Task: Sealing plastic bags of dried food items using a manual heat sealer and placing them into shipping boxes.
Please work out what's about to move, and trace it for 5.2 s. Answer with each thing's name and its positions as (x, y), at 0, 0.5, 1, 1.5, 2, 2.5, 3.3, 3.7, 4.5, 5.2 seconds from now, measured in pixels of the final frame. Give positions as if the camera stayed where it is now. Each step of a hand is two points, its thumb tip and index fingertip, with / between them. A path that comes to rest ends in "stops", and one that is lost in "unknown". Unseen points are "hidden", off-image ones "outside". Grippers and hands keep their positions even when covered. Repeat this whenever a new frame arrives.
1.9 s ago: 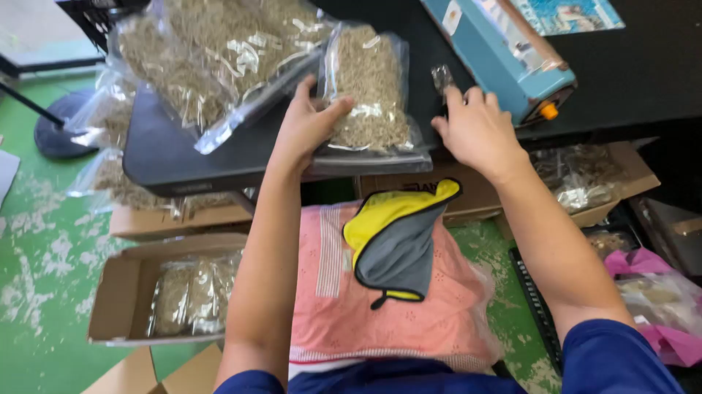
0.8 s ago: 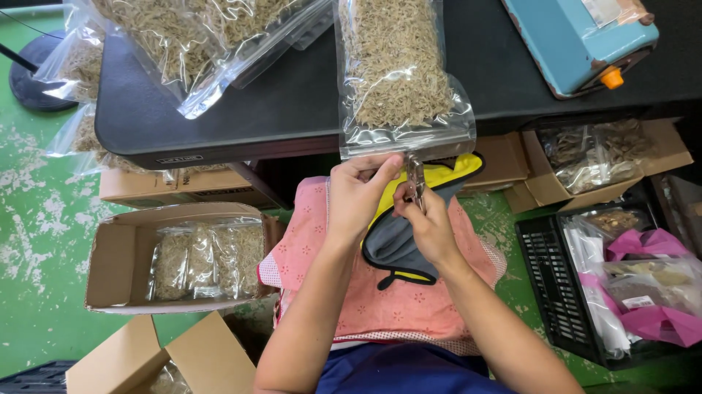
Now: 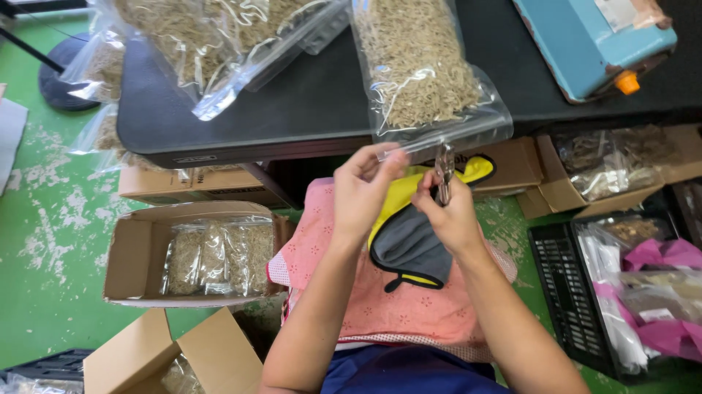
metal hole punch pliers: (443, 175) (353, 161) (337, 178) (342, 173) (350, 187) (374, 175) (308, 191) (306, 186) (354, 75) (410, 16)
clear bag of dried fish: (419, 68) (503, 29) stops
clear bag of dried fish: (261, 24) (260, 7) (271, 92) (277, 98) (294, 82) (428, 10) stops
clear bag of dried fish: (184, 46) (184, 46) (184, 46) (184, 46) (184, 46) (184, 46) (232, 106) (238, 113) (199, 80) (215, 78)
left hand: (404, 155)/(398, 141) (263, 56)/(277, 53) (274, 159)/(279, 160) (281, 165)/(284, 168) (300, 146)/(262, 111) (300, 83)/(305, 78) (263, 173)/(265, 169) (269, 177)/(270, 173) (304, 139)/(320, 162) outside
right hand: (411, 194)/(422, 191) (341, 192)/(343, 184) (322, 207)/(325, 197) (328, 200)/(333, 197) (344, 221)/(342, 210) (361, 206)/(365, 198) (306, 225)/(304, 211) (300, 217)/(302, 209) (339, 110)/(322, 72) (384, 30)/outside

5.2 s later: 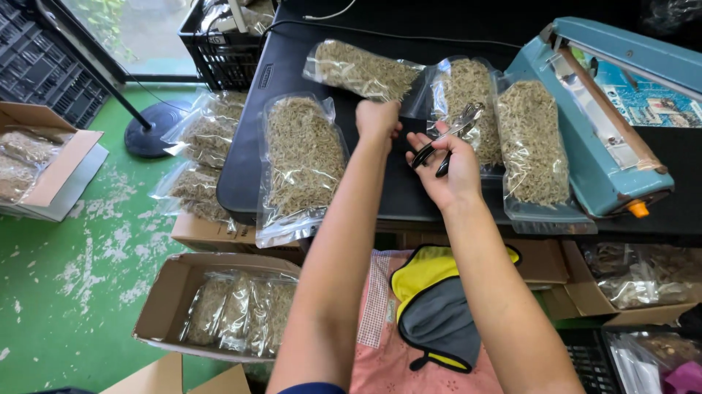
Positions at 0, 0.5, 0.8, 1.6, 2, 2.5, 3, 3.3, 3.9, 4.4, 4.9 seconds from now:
metal hole punch pliers: (452, 137) (440, 243) (413, 276) (407, 264) (407, 261) (568, 274) (668, 204) (671, 213) (671, 213) hidden hidden
clear bag of dried fish: (534, 148) (534, 148) (534, 148) (534, 148) (534, 148) (534, 148) (534, 148) (534, 148) (528, 141) (460, 155) outside
clear bag of dried fish: (466, 104) (466, 104) (466, 104) (466, 104) (466, 104) (466, 104) (466, 104) (466, 104) (476, 133) (315, 220) outside
clear bag of dried fish: (364, 72) (380, 158) (386, 168) (388, 173) (388, 174) (388, 174) (388, 174) (388, 174) (388, 174) hidden hidden
left hand: (398, 106)/(399, 114) (363, 237)/(338, 213) (385, 247)/(387, 242) (390, 246)/(388, 242) (389, 246)/(387, 243) (555, 296)/(555, 271) (669, 231)/(637, 226) (515, 243)/(512, 224) (493, 173)/(493, 181) (383, 238)/(388, 237) outside
right hand: (432, 146)/(437, 122) (426, 266)/(409, 225) (393, 301)/(392, 285) (393, 287)/(394, 281) (392, 290)/(398, 284) (563, 300)/(577, 277) (690, 223)/outside (569, 234)/(527, 246) (550, 194)/(535, 191) (435, 201)/(433, 194) outside

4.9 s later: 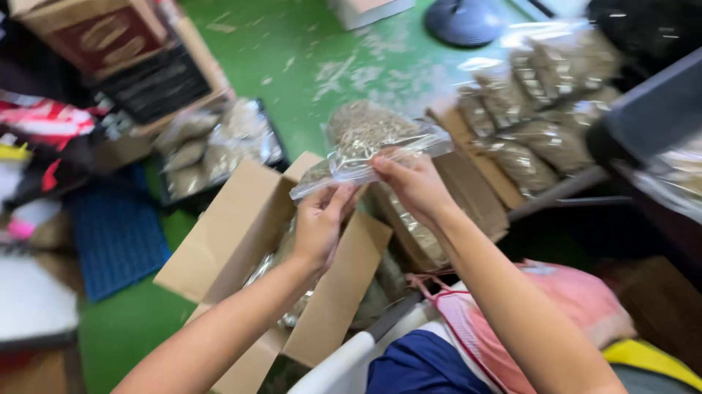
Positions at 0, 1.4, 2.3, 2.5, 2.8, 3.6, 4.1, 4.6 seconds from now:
clear bag of dried fish: (378, 137) (297, 190) (338, 200) (344, 191) (360, 172) (366, 172) (366, 178) (360, 179)
clear bag of dried fish: (320, 177) (296, 236) (354, 237) (369, 241) (378, 227) (385, 230) (386, 239) (388, 245)
clear bag of dried fish: hidden hidden (304, 225) (302, 221) (302, 224) (274, 197) stops
left hand: (355, 181)/(359, 178) (309, 269)/(277, 275) (309, 243)/(306, 249) (311, 229)/(313, 217) (327, 228)/(327, 221) (299, 283)/(278, 277) (304, 245)/(292, 247) (296, 274)/(271, 283)
right hand: (372, 162)/(374, 163) (310, 203)/(313, 203) (379, 197)/(379, 196) (379, 187)/(375, 183) (395, 175)/(399, 180) (396, 181)/(396, 184) (395, 187)/(399, 192) (389, 189)/(389, 194)

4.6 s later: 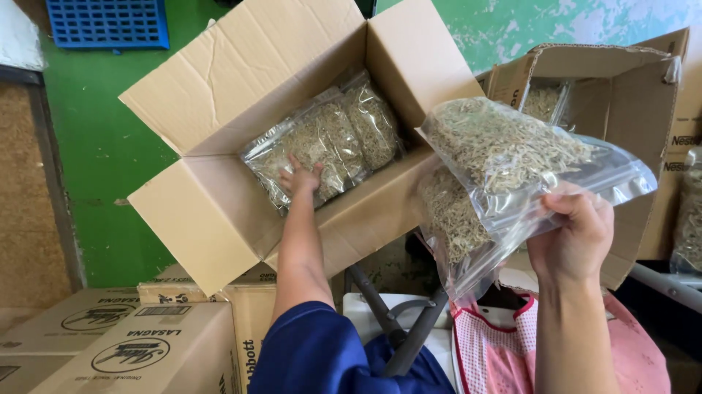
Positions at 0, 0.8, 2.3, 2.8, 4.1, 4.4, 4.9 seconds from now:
clear bag of dried fish: (521, 159) (353, 178) hidden hidden hidden (299, 142) (299, 142)
clear bag of dried fish: (461, 228) (273, 170) stops
clear bag of dried fish: hidden hidden outside outside (311, 130) (333, 121) (333, 121)
clear bag of dried fish: hidden hidden hidden outside (404, 118) (373, 99) (373, 99)
clear bag of dried fish: (324, 148) (317, 127) hidden hidden hidden hidden hidden
left hand: (320, 161)/(286, 154) (261, 181)/(234, 145) outside outside (324, 150)/(324, 154) (327, 160)/(302, 118) (363, 157)/(357, 145)
right hand: (552, 204)/(548, 215) (369, 196)/(365, 203) outside outside (397, 145)/(400, 169) (381, 169)/(381, 171) (437, 186)/(427, 181)

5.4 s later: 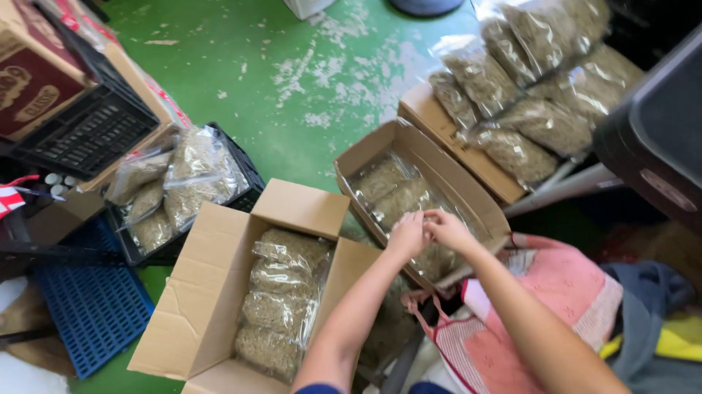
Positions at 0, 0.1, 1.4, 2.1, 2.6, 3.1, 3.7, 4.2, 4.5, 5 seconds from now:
clear bag of dried fish: (433, 254) (433, 254) (425, 243) (431, 245) (431, 228) outside outside outside stops
left hand: (428, 235)/(423, 218) (421, 242)/(418, 242) (418, 234)/(408, 223) (441, 222)/(415, 209) (442, 197)/(425, 200) outside outside (403, 157)/(401, 161) (368, 195)/(358, 198) (378, 216)/(374, 219)
right hand: (425, 226)/(423, 215) (440, 235)/(438, 224) (451, 223)/(458, 217) (452, 223)/(458, 217) (448, 216)/(484, 198) outside outside (449, 201)/(460, 184) (413, 218)/(422, 213) (406, 202)/(417, 216)

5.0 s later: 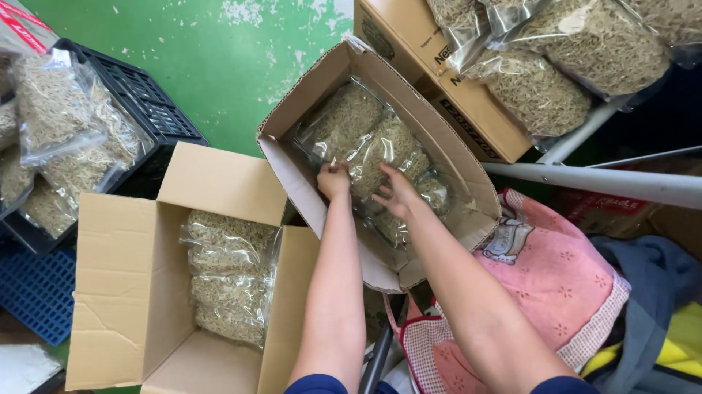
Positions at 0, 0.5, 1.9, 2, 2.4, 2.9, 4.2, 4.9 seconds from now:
clear bag of dried fish: (342, 124) (350, 178) hidden hidden hidden hidden hidden hidden
clear bag of dried fish: (386, 156) (417, 211) hidden hidden hidden outside outside outside
yellow and grey cloth: (656, 317) (656, 317) (656, 317) (656, 317) (656, 317) (656, 317) (656, 317) (642, 341)
left hand: (344, 162)/(339, 166) (383, 251)/(382, 261) outside outside outside outside outside outside
right hand: (378, 160)/(393, 168) (429, 193)/(401, 194) unknown

